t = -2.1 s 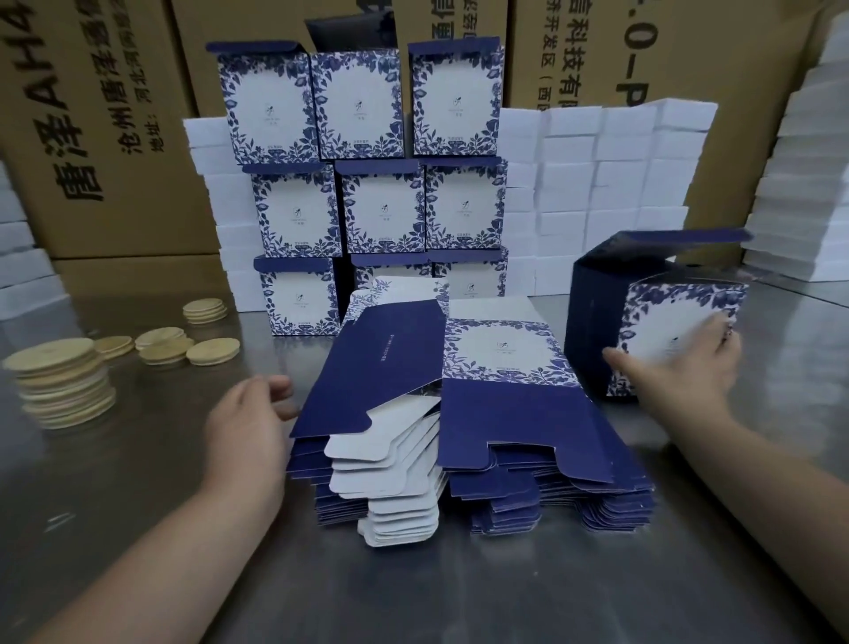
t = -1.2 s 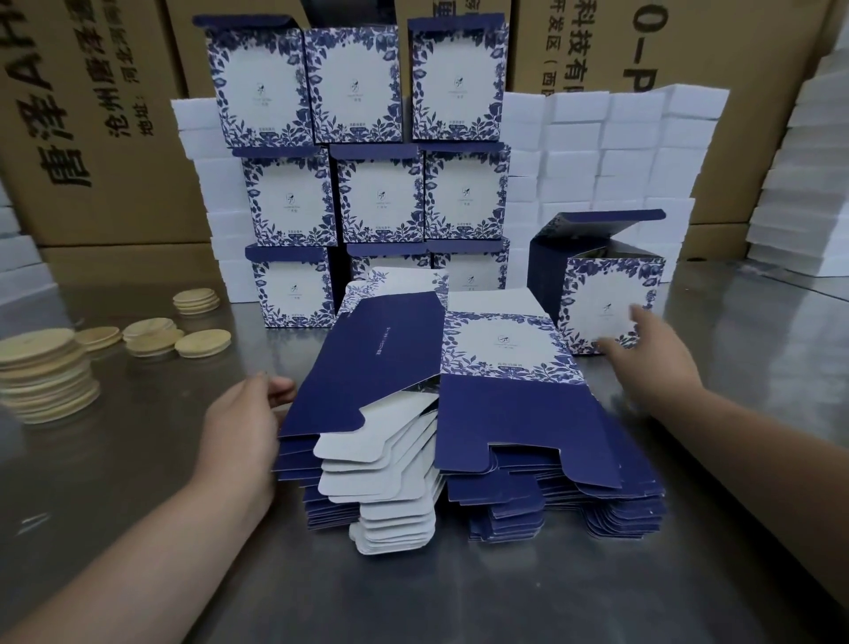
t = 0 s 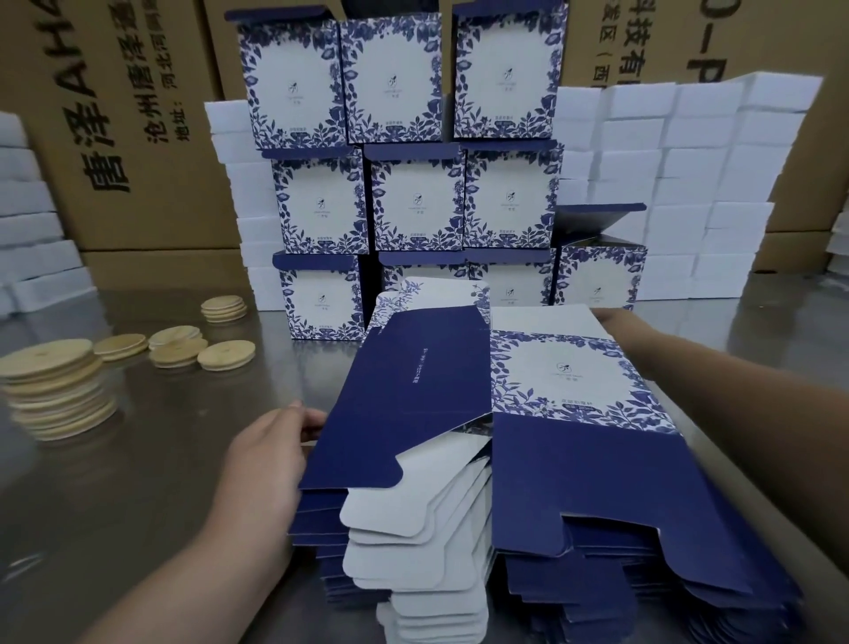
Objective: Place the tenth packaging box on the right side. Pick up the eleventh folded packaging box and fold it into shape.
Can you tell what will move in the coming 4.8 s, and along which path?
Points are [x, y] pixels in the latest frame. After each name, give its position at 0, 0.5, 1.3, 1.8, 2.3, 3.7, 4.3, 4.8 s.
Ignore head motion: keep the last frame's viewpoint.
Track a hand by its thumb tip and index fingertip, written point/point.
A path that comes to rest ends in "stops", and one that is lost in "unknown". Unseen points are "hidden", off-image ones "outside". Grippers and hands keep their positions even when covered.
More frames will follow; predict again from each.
navy and white floral box: [598, 270] [590, 268] [666, 291] stops
navy and white floral box: [496, 412] [496, 412] [496, 412] [498, 414] [501, 398] [558, 389] [474, 380] [496, 389]
left hand: [298, 402]/[336, 422] [299, 400]/[337, 427] [324, 397]/[345, 394] [319, 390]/[347, 392] [319, 389]/[352, 400] [384, 418]/[402, 405] [386, 435]/[410, 412] [451, 496]/[416, 327]
right hand: [586, 332]/[577, 316] [603, 310]/[598, 306] [667, 395]/[624, 403] [663, 418]/[636, 388] [696, 451]/[662, 359] [718, 375]/[686, 304] [595, 385]/[601, 270] [605, 483]/[589, 312]

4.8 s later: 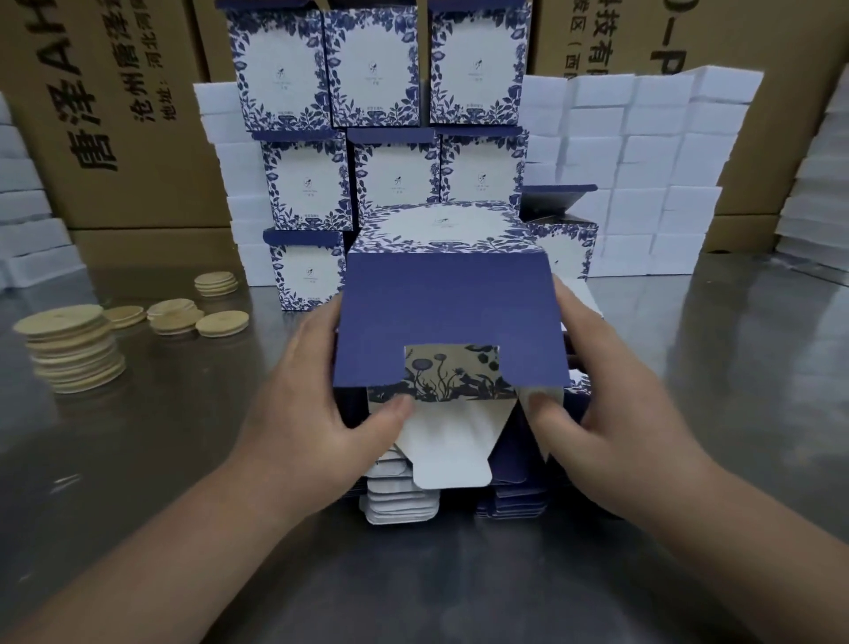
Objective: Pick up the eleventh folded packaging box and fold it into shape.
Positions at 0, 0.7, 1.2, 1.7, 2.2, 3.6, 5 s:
left hand: [412, 397]/[386, 276] [352, 366]/[397, 318] [419, 405]/[406, 296] [405, 393]/[380, 286] [391, 368]/[405, 290] [446, 460]/[428, 343] [420, 385]/[391, 381]
right hand: [525, 390]/[510, 261] [565, 377]/[517, 331] [473, 450]/[477, 329] [459, 460]/[474, 319] [460, 428]/[472, 340] [536, 401]/[516, 302] [503, 382]/[486, 322]

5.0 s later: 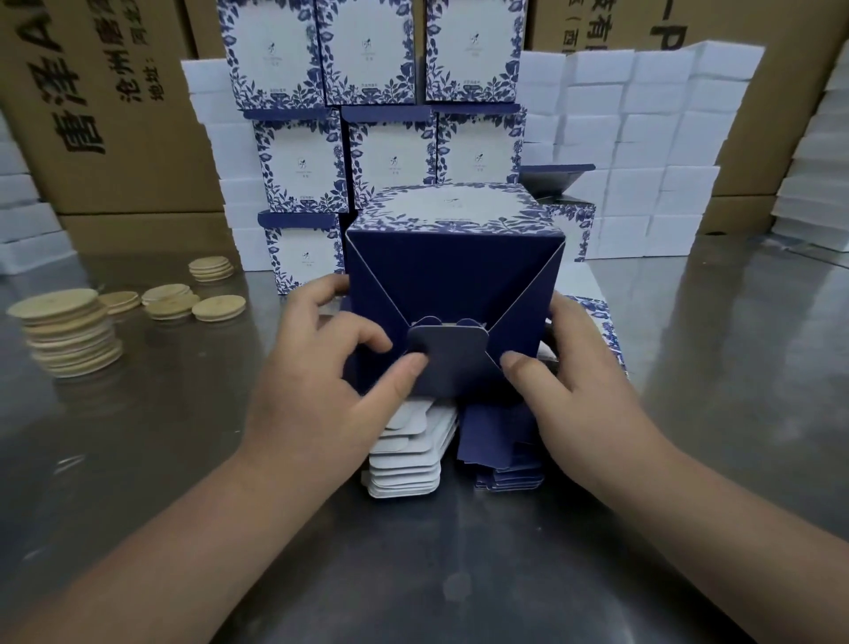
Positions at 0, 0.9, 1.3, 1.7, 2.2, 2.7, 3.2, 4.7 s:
navy and white floral box: [454, 292] [457, 303] [460, 305] [463, 304] [451, 291] [453, 267] [468, 239] [447, 330]
left hand: [420, 362]/[391, 357] [428, 354]/[391, 272] [430, 348]/[405, 297] [432, 347]/[408, 298] [423, 352]/[364, 267] [434, 352]/[369, 281] [432, 362]/[352, 252] [347, 244]/[373, 244]
right hand: [503, 356]/[485, 299] [472, 357]/[490, 291] [466, 355]/[502, 295] [464, 354]/[517, 291] [471, 361]/[511, 276] [446, 386]/[502, 264] [570, 299]/[538, 255] [544, 271]/[519, 250]

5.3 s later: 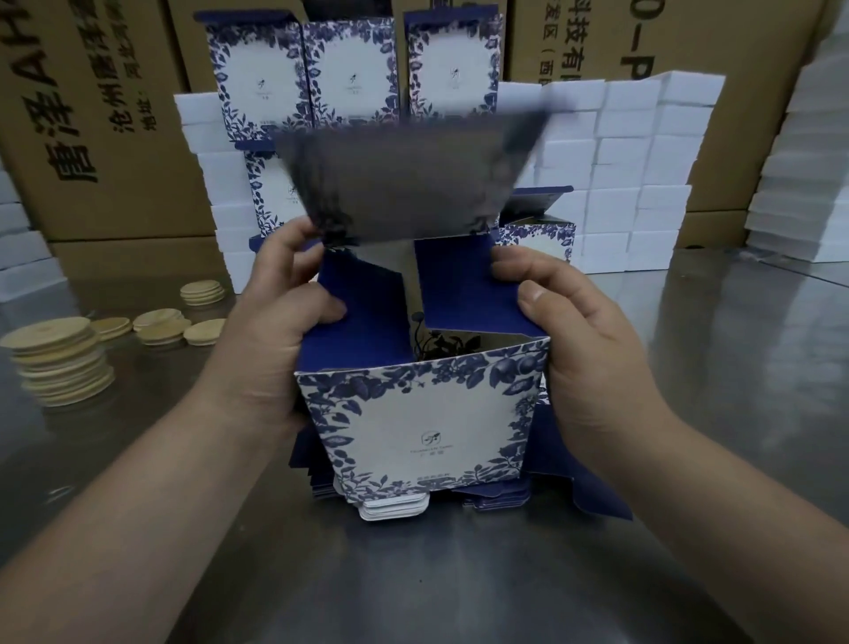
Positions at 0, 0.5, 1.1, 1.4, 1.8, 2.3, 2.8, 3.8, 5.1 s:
navy and white floral box: [424, 356] [426, 365] [432, 355] [434, 354] [432, 355] [440, 353] [444, 353] [470, 306] [591, 220]
left hand: [341, 295]/[343, 221] [326, 254]/[372, 252] [312, 260]/[351, 242] [372, 298]/[357, 250] [378, 315]/[358, 255] [394, 322]/[388, 288] [400, 328]/[389, 298] [439, 380]/[406, 277] [238, 349]/[275, 354]
right hand: [513, 295]/[484, 283] [517, 288]/[491, 240] [487, 337]/[496, 253] [488, 325]/[492, 260] [475, 330]/[495, 253] [473, 326]/[478, 284] [504, 320]/[497, 292] [461, 367]/[536, 274] [585, 249]/[698, 200]

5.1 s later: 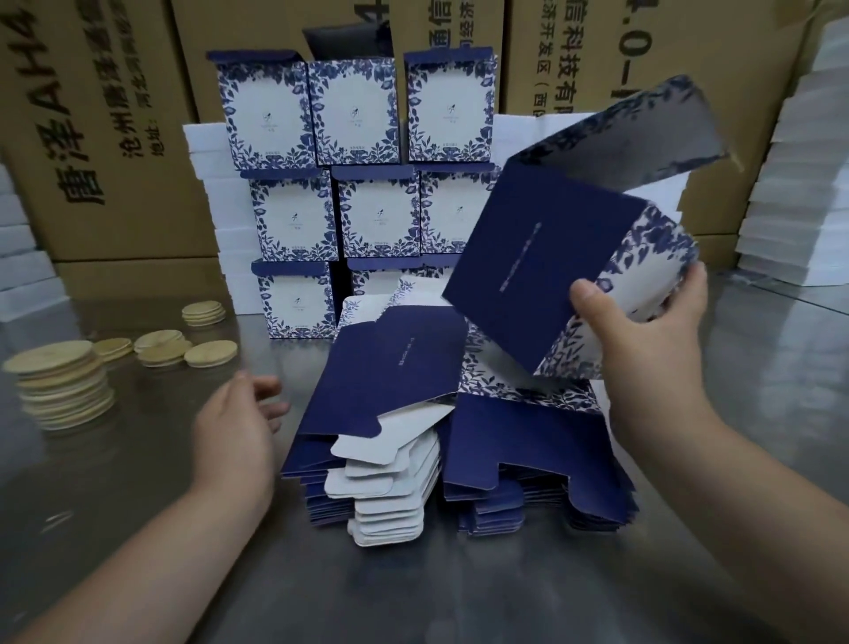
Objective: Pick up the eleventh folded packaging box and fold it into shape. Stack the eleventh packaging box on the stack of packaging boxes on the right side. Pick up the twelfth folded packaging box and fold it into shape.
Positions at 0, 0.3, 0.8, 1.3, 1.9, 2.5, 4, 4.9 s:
navy and white floral box: [577, 259] [651, 134] [594, 102] [535, 200] stops
navy and white floral box: [458, 392] [458, 392] [458, 392] [458, 392] [458, 392] [458, 399] [472, 363] [447, 374]
left hand: [238, 375]/[274, 380] [275, 384]/[299, 399] [284, 389]/[306, 408] [293, 387]/[313, 407] [290, 378]/[312, 385] [332, 389]/[343, 368] [354, 382]/[358, 339] [376, 400]/[409, 377]
right hand: [572, 286]/[681, 236] [632, 137]/[765, 125] [552, 109]/[669, 88] [503, 240]/[525, 222] [554, 299]/[547, 305] [581, 359]/[569, 355] [592, 348]/[574, 309] [550, 361]/[543, 283]

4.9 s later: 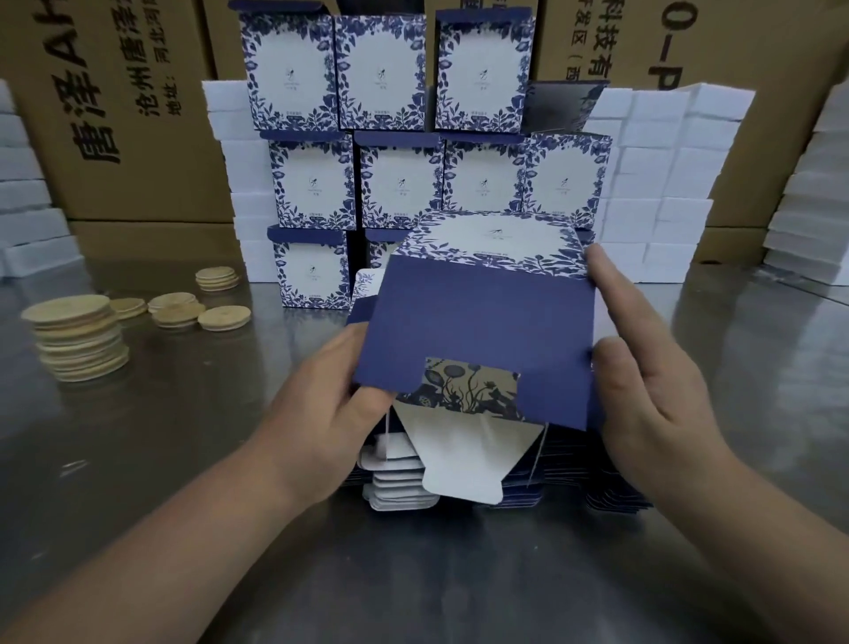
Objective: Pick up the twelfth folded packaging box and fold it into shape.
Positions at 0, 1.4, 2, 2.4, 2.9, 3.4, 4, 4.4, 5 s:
navy and white floral box: [480, 339] [479, 324] [462, 328] [468, 325] [461, 320] [474, 308] [476, 311] [473, 303] [466, 303]
left hand: [402, 363]/[436, 343] [374, 355]/[418, 352] [421, 381]/[417, 310] [422, 380]/[413, 297] [399, 359]/[400, 277] [389, 365]/[397, 346] [391, 368]/[430, 334] [425, 395]/[434, 383] [422, 381]/[416, 357]
right hand: [590, 331]/[588, 248] [599, 371]/[533, 326] [530, 395]/[502, 347] [505, 442]/[498, 361] [540, 413]/[500, 377] [566, 397]/[518, 362] [570, 379]/[537, 340] [483, 435]/[506, 341] [477, 463]/[483, 342]

